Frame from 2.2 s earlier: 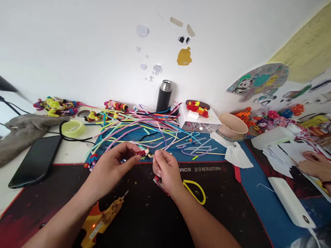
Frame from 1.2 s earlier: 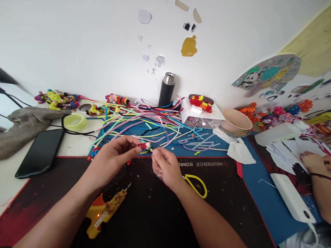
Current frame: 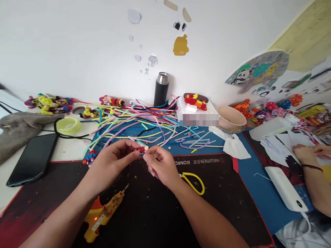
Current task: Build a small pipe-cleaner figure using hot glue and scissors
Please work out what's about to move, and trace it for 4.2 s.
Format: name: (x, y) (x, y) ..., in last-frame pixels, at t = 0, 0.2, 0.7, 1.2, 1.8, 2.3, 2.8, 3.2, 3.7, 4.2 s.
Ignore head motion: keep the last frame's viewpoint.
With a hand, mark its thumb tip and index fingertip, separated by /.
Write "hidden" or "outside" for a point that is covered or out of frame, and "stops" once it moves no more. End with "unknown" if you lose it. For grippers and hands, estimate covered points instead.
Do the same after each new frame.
left hand: (144, 149)/(141, 149) (144, 150)/(141, 150) (144, 151)/(141, 151) (145, 152)/(143, 152) (143, 149)/(142, 150) (144, 152)/(143, 150) (146, 152)/(144, 152) (147, 154)/(145, 152) stops
right hand: (143, 154)/(147, 157) (145, 152)/(147, 157) (145, 152)/(147, 158) (144, 152)/(147, 157) (142, 155)/(145, 155) (142, 156)/(144, 151) (142, 156)/(143, 150) (143, 155)/(144, 150) (145, 154)/(146, 149) (145, 154)/(146, 150)

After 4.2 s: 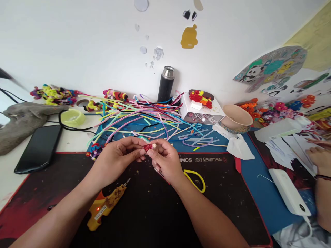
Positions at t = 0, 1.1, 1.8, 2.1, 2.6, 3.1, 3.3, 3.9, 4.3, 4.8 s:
red pipe-cleaner piece with bead tip: (149, 147) (145, 145) (146, 146) (141, 149) (144, 153) (147, 157) stops
left hand: (151, 150)/(148, 146) (145, 145)/(141, 143) (147, 147)/(143, 144) (142, 150)/(141, 147) unknown
right hand: (148, 149)/(149, 145) (150, 147)/(148, 145) (151, 146)/(150, 147) (159, 139)/(156, 143) (178, 151)/(174, 156) (260, 155)/(248, 163) (234, 164)/(226, 174) (185, 170)/(180, 179) (167, 183)/(154, 178) (164, 192)/(149, 177)

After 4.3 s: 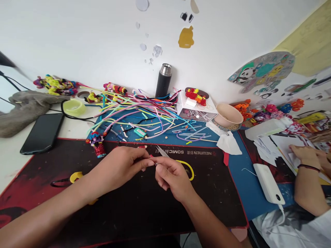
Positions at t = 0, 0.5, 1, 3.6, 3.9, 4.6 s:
left hand: (154, 159)/(149, 164) (146, 160)/(146, 170) (142, 153)/(141, 158) unknown
right hand: (156, 164)/(146, 161) (153, 171)/(141, 160) (144, 178)/(137, 158) (135, 173)/(135, 165) (140, 170)/(140, 163) (168, 157)/(168, 163)

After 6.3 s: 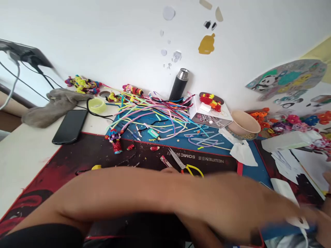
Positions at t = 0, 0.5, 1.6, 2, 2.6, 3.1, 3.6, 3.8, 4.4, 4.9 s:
small red pipe-cleaner piece: (130, 147) (130, 147) (130, 147) (131, 147) (155, 150) (160, 143) (166, 136) (166, 136) (162, 135) (164, 138)
left hand: (255, 210)/(278, 214) (128, 136)/(126, 137) (127, 143)/(128, 142) (131, 147)/(130, 149) (155, 151)/(153, 152) (163, 143)/(162, 142) unknown

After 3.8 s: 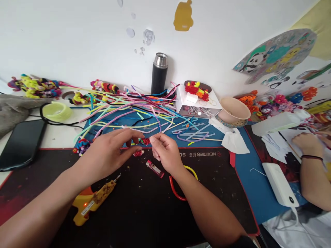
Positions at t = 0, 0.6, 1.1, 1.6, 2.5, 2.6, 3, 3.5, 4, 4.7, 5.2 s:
small red pipe-cleaner piece: (145, 141) (141, 141) (144, 144) (142, 146) (142, 147) (142, 147) (142, 151) (143, 148) (143, 150) (143, 149) (135, 151)
left hand: (140, 146)/(143, 139) (138, 141)/(136, 144) (144, 145)/(141, 150) (143, 145)/(140, 152) (143, 147)/(139, 154) stops
right hand: (149, 137)/(151, 145) (150, 139)/(148, 145) (146, 145)/(145, 146) (144, 147)/(143, 148) (146, 144)/(145, 149) (147, 144)/(145, 148) (144, 147)/(147, 152) (146, 145)/(147, 151) (145, 146)/(148, 152) (145, 146)/(148, 151) (166, 140)/(167, 143)

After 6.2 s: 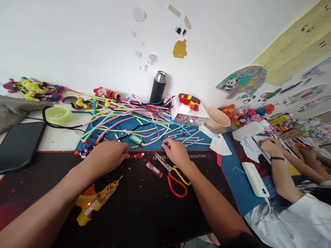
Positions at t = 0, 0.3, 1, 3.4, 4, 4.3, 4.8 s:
small cream bead: (163, 145) (160, 146) (148, 149) (153, 144) (152, 145) (151, 145) (158, 140)
yellow hot glue gun: (94, 202) (94, 202) (94, 202) (94, 202) (102, 173) (106, 157) (130, 137)
left hand: (127, 153)/(123, 158) (131, 152)/(124, 156) (144, 150)/(148, 150) (89, 174)/(97, 164) unknown
right hand: (164, 145)/(162, 144) (164, 145)/(162, 145) (149, 148)/(148, 150) (154, 144)/(152, 145) (152, 145)/(151, 145) (153, 144)/(151, 145) (160, 139)/(156, 142)

